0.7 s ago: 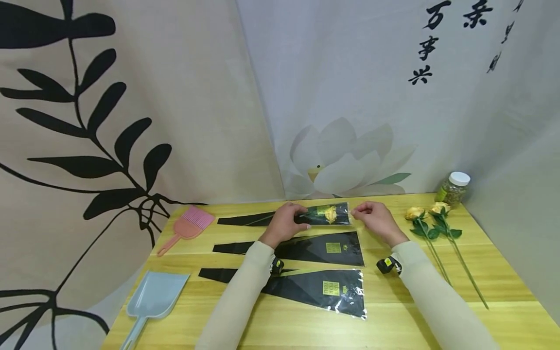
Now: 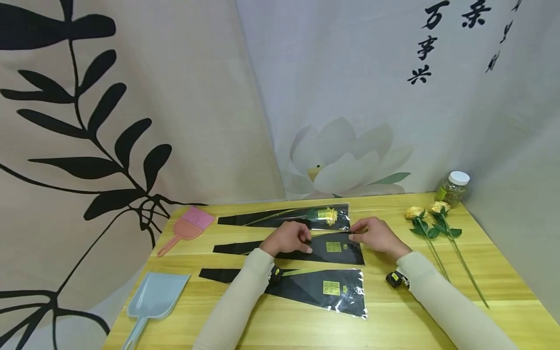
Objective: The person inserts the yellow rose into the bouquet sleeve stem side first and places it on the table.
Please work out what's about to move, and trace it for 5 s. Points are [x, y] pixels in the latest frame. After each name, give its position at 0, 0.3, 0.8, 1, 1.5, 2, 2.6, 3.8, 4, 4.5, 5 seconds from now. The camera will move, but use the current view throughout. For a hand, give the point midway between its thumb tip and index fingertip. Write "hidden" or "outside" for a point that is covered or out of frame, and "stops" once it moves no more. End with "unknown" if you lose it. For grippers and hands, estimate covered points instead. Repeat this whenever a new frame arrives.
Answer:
black bouquet sleeve: [306, 253] [308, 254] [308, 252] [308, 252] [309, 252] [308, 252] [307, 251] [289, 246] stops
left hand: [306, 246] [306, 248] [306, 249] [306, 249] [307, 249] [307, 249] [307, 249] [337, 238] stops
right hand: [344, 234] [344, 235] [347, 237] [347, 237] [348, 241] [347, 236] [353, 247] [346, 239] stops

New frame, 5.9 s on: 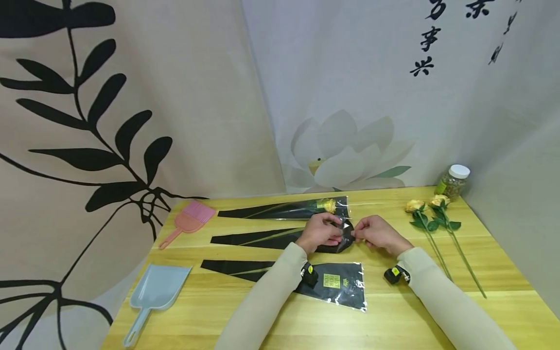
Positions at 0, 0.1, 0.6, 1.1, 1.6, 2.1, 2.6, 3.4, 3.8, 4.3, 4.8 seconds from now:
yellow rose: [428, 233] [428, 233] [428, 233] [428, 233] [428, 233] [425, 232] [418, 226] [392, 195] [384, 188] stops
right hand: [348, 234] [349, 234] [355, 232] [384, 230] [427, 238] [427, 253] [417, 251] [384, 214] [371, 206] [365, 203] [360, 207]

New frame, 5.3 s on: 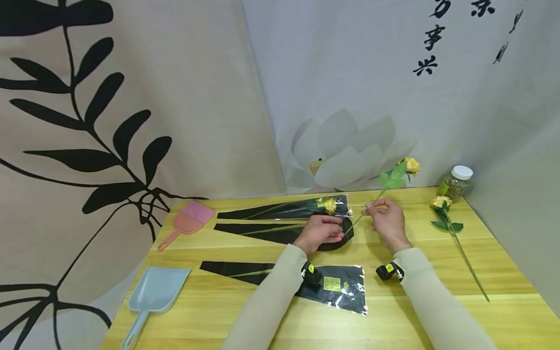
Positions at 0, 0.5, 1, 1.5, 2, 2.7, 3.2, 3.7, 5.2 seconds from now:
yellow rose: [384, 192] [382, 194] [374, 200] [377, 203] [371, 207] [364, 209] [365, 210] [362, 212] [357, 217]
left hand: [338, 226] [341, 224] [340, 221] [340, 220] [339, 216] stops
right hand: [363, 206] [357, 208] [350, 212] [360, 207] [353, 213] [351, 211] [354, 211] [348, 215] [356, 213]

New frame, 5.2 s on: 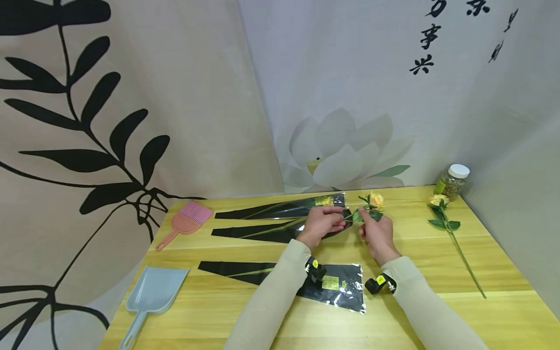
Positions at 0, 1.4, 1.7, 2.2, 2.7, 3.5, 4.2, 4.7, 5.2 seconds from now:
yellow rose: [355, 216] [351, 213] [350, 214] [350, 214] [348, 213] [344, 216] [343, 217] [342, 218] [340, 220]
right hand: [354, 211] [340, 216] [347, 214] [345, 213] [340, 215] [348, 213] [343, 219] [341, 219] [337, 222]

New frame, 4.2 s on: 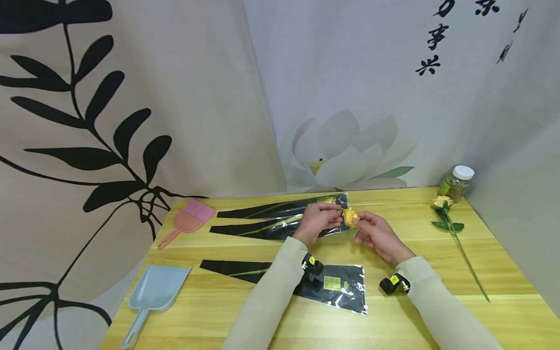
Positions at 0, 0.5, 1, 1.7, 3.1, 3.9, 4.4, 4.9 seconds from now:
yellow rose: [346, 218] [344, 218] [342, 221] [339, 229] [328, 233] [326, 229] [309, 226] [307, 226]
left hand: [337, 210] [337, 210] [338, 210] [338, 211] [340, 212] [335, 211] [297, 217] [285, 226]
right hand: [345, 219] [343, 220] [340, 223] [341, 223] [332, 227] [344, 217] [342, 213] [340, 218]

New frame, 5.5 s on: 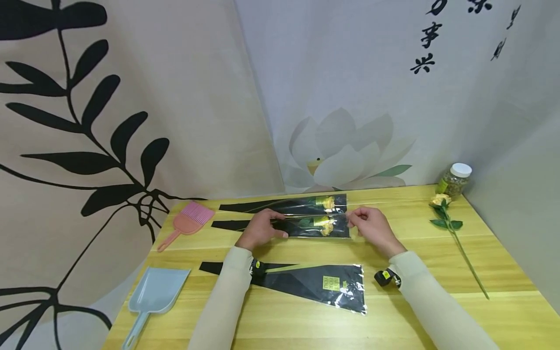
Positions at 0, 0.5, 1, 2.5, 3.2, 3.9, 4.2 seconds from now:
left hand: [282, 227] [279, 229] [282, 230] [299, 270] [300, 268] [299, 264] [300, 264]
right hand: [342, 217] [342, 231] [349, 232] [345, 264] [350, 268] [352, 267] [351, 263]

